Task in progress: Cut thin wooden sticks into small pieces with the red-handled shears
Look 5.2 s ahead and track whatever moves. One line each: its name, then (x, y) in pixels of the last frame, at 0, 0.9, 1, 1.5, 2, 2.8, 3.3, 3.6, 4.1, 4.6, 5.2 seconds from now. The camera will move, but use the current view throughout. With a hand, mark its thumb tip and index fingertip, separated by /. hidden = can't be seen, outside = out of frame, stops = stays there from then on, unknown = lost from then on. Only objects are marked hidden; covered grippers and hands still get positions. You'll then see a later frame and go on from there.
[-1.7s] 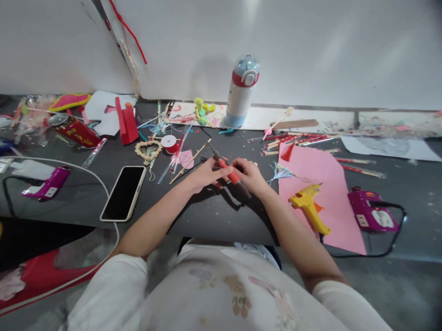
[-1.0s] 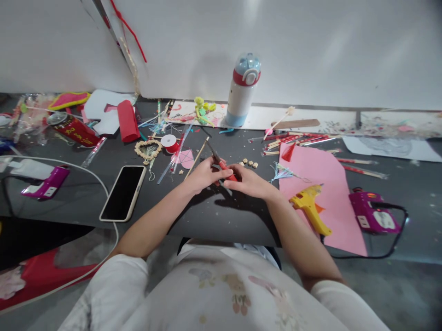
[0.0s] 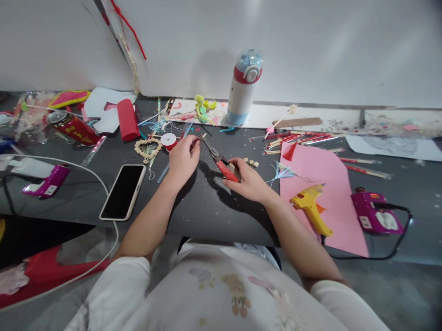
red-handled shears: (220, 163) (217, 164) (216, 163) (218, 163) (217, 164) (226, 154) (218, 161) (219, 161) (218, 161) (218, 161) (225, 155)
thin wooden stick: (186, 150) (178, 153) (178, 153) (180, 153) (180, 154) (179, 137) (175, 152) (177, 152) (178, 156) (179, 157) (182, 145)
left hand: (199, 144)/(201, 142) (196, 145)/(199, 145) (196, 145)/(199, 144) (196, 143)/(200, 143) (196, 143)/(201, 145) (208, 150)/(205, 152) (195, 141)/(197, 138) (196, 140)/(197, 138) (195, 141)/(199, 138) (197, 142)/(199, 140) (223, 158)/(221, 157)
right hand: (225, 181)/(228, 164) (222, 183)/(230, 184) (222, 182)/(230, 184) (222, 183)/(231, 185) (221, 182)/(230, 185) (225, 172)/(228, 170) (221, 181)/(229, 184) (221, 182)/(230, 185) (221, 182)/(229, 185) (221, 181)/(231, 185) (224, 173)/(228, 176)

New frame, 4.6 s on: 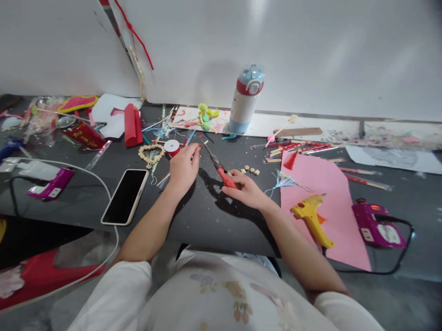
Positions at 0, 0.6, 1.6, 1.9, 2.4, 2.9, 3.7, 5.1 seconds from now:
thin wooden stick: (182, 164) (185, 152) (179, 158) (171, 151) (184, 146) (182, 151) (183, 148) (178, 160)
left hand: (200, 150)/(202, 148) (225, 166)/(223, 165) (234, 177)/(233, 168) (230, 175)/(227, 170) (233, 177)/(230, 168) (234, 175)/(229, 169) (233, 173)/(230, 167) (197, 149)/(198, 151)
right hand: (223, 189)/(232, 193) (226, 181)/(229, 184) (223, 186)/(230, 168) (215, 194)/(219, 182) (217, 188)/(216, 180) (217, 188)/(217, 182) (220, 187)/(222, 171) (222, 193)/(228, 196)

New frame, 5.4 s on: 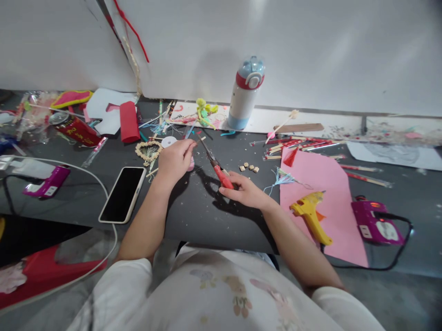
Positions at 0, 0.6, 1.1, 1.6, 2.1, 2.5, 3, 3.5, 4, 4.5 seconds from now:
thin wooden stick: (175, 157) (180, 146) (180, 148) (181, 147) (178, 157) (178, 157) (179, 160) (183, 151) (182, 155) (185, 153)
left hand: (195, 146)/(196, 147) (232, 169)/(228, 164) (232, 170)/(228, 166) (229, 173)/(222, 163) (196, 146)/(197, 142) (196, 146)/(199, 149) (198, 147)/(199, 148) (227, 167)/(227, 161) (229, 170)/(227, 164) (204, 151)/(203, 149)

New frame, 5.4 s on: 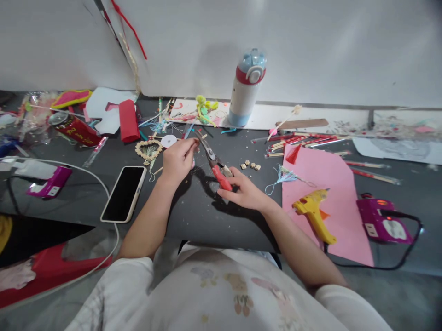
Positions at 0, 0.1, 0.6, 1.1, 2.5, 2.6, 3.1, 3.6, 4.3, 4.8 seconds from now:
thin wooden stick: (178, 156) (178, 156) (184, 148) (181, 150) (185, 160) (184, 161) (182, 164) (181, 163) (183, 152) (182, 150)
left hand: (196, 146)/(200, 143) (195, 145)/(199, 143) (214, 155)/(210, 161) (230, 168)/(228, 160) (203, 149)/(201, 147) (204, 150)/(200, 148) (200, 150)/(200, 150) (199, 148)/(199, 149) (212, 152)/(207, 157) (232, 169)/(230, 163)
right hand: (219, 192)/(228, 195) (219, 191)/(228, 195) (221, 182)/(229, 188) (221, 183)/(221, 181) (220, 181)/(227, 188) (219, 181)/(226, 189) (219, 183)/(224, 191) (219, 185)/(226, 190) (222, 178)/(231, 187) (221, 178)/(229, 188)

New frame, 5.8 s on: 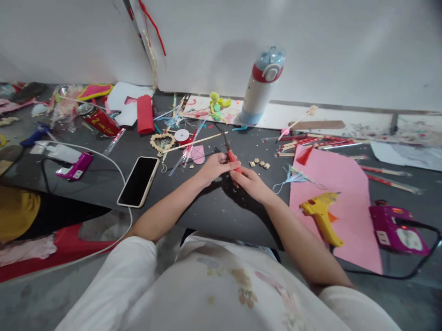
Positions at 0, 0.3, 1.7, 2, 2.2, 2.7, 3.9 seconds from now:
thin wooden stick: (194, 142) (200, 142) (193, 152) (193, 152) (193, 151) (197, 141) (197, 146)
left hand: (242, 163)/(238, 161) (225, 148)/(225, 148) (211, 142)/(213, 144) (212, 142)/(212, 148) (213, 141)/(213, 143) (239, 161)/(237, 155) (220, 145)/(219, 143)

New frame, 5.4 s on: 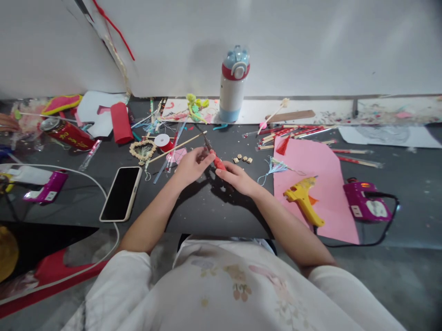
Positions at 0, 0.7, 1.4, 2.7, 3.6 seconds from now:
left hand: (213, 154)/(211, 155) (220, 160)/(218, 154) (219, 159)/(217, 153) (189, 141)/(190, 150) (222, 159)/(220, 155)
right hand: (216, 171)/(219, 175) (215, 176)/(213, 174) (215, 175)/(211, 169) (214, 185)/(222, 178) (216, 172)/(214, 171)

